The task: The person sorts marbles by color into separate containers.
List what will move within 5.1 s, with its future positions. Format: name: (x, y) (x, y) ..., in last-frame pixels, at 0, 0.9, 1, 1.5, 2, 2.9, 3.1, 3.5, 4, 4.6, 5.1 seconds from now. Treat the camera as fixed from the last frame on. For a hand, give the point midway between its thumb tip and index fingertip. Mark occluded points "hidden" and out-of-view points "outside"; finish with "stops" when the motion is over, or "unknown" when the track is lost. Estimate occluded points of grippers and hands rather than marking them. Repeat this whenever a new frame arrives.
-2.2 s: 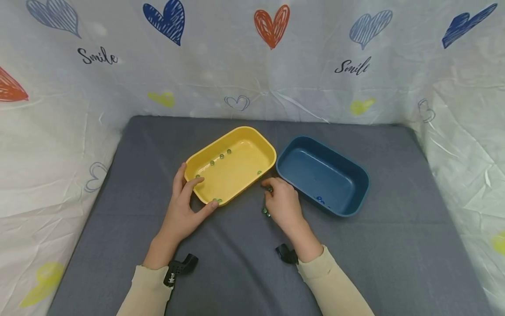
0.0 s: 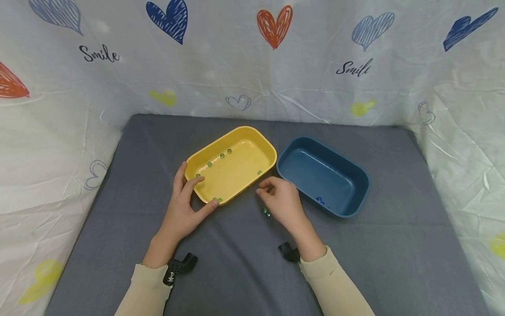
green glass marble: (258, 189) (255, 181) (253, 180) (244, 175) (243, 177) (213, 161) stops
right hand: (256, 190) (254, 183) (252, 180) (242, 175) stops

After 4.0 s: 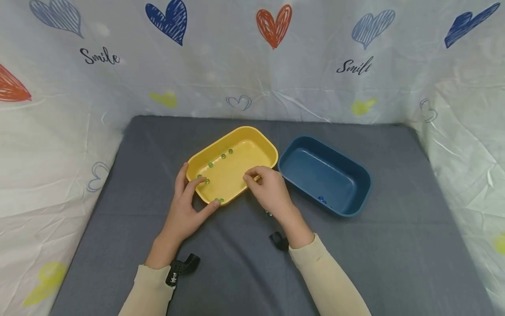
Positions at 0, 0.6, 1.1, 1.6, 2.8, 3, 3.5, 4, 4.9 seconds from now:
right hand: (242, 177) (242, 177) (242, 177) (242, 177) (261, 188) (263, 193) (260, 204) stops

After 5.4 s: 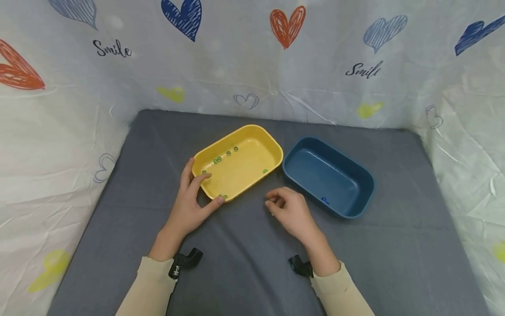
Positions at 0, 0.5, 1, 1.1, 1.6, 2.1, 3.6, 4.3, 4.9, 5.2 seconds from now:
green glass marble: (267, 199) (266, 188) (260, 176) (258, 175) (252, 175) (250, 176) (210, 182) stops
right hand: (265, 201) (264, 191) (256, 178) (254, 177) (249, 176) (248, 176) (248, 177) (249, 177) (257, 180) (260, 186)

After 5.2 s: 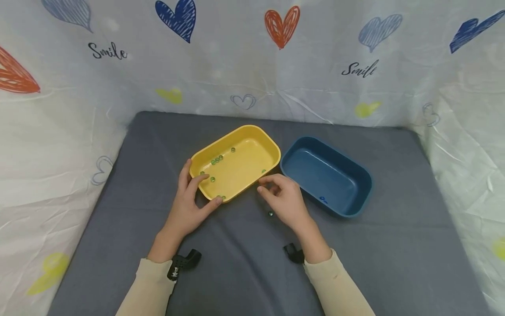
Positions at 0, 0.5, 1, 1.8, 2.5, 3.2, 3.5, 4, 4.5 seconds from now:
green glass marble: (271, 213) (271, 213) (270, 213) (269, 213) (270, 210) (269, 204) (269, 198) (266, 188) (258, 184)
right hand: (257, 186) (260, 196) (264, 205) (265, 213) (265, 212) (267, 207) (266, 200) (263, 189) (256, 186)

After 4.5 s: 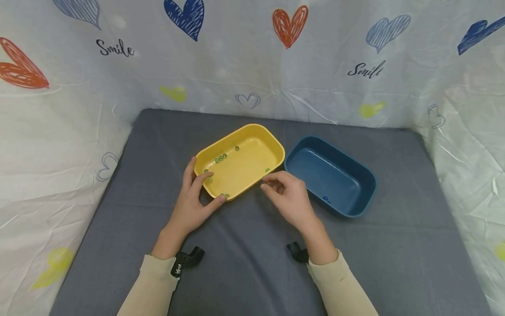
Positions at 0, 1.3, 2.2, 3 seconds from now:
green glass marble: (263, 183) (254, 178) (252, 178) (217, 164)
right hand: (260, 184) (251, 180) stops

